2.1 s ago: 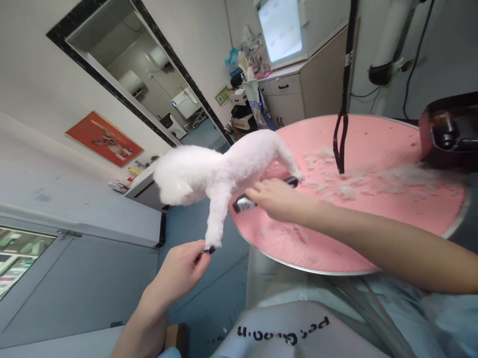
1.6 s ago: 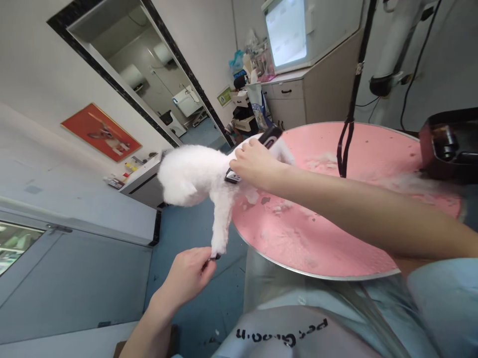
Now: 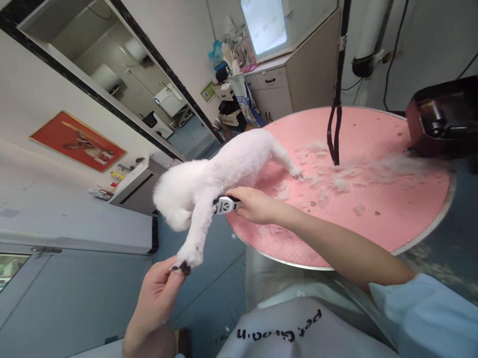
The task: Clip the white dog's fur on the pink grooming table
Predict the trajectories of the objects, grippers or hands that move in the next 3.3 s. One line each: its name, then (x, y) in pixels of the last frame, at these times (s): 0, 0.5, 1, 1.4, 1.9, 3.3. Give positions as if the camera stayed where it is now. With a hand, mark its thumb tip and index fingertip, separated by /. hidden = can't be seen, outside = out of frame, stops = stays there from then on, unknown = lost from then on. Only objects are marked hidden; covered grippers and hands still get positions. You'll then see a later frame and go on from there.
black and silver electric clipper: (235, 204) (229, 210) (223, 215) (215, 245) (222, 243) (247, 199)
right hand: (239, 207)/(224, 201) (237, 210)/(224, 205) (230, 219)/(216, 212) (211, 232)/(216, 228) (222, 220)/(225, 218) (241, 184)/(244, 188)

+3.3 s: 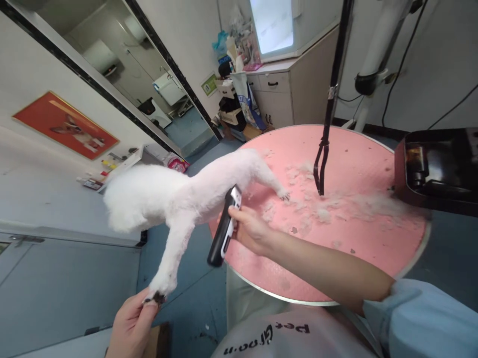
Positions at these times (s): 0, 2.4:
left hand: (159, 295)/(162, 302) (144, 299)/(150, 302)

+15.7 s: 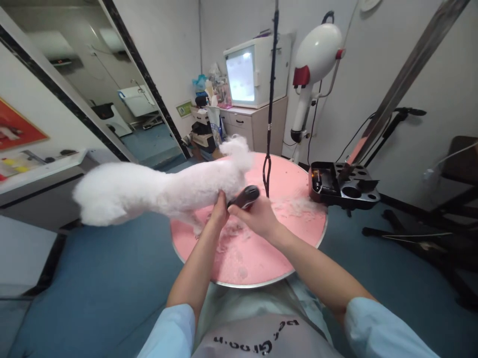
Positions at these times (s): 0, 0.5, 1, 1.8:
black and silver electric clipper: (243, 198) (268, 182) (265, 170) (261, 185)
right hand: (232, 212)/(239, 205) (256, 185)/(263, 179) (258, 170)/(263, 165) (259, 183)/(259, 179)

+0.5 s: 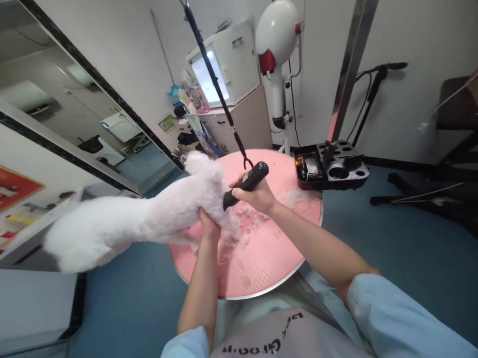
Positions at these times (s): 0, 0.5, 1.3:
black and silver electric clipper: (246, 184) (241, 171) (245, 187)
right hand: (234, 191)/(241, 182) (234, 174)/(239, 167) (241, 185)/(242, 180)

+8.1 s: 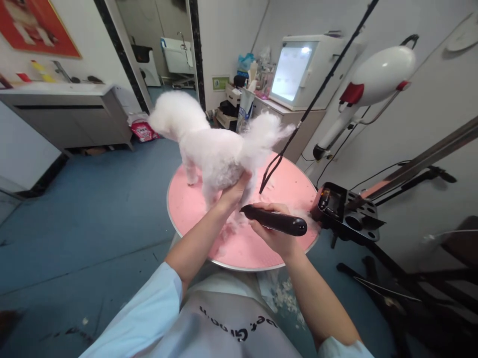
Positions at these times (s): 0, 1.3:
black and silver electric clipper: (274, 220) (249, 218)
small white dog: (209, 149) (197, 154)
left hand: (250, 169)/(243, 167) (184, 187)/(208, 174)
right hand: (251, 219)/(258, 209) (242, 224)/(243, 213)

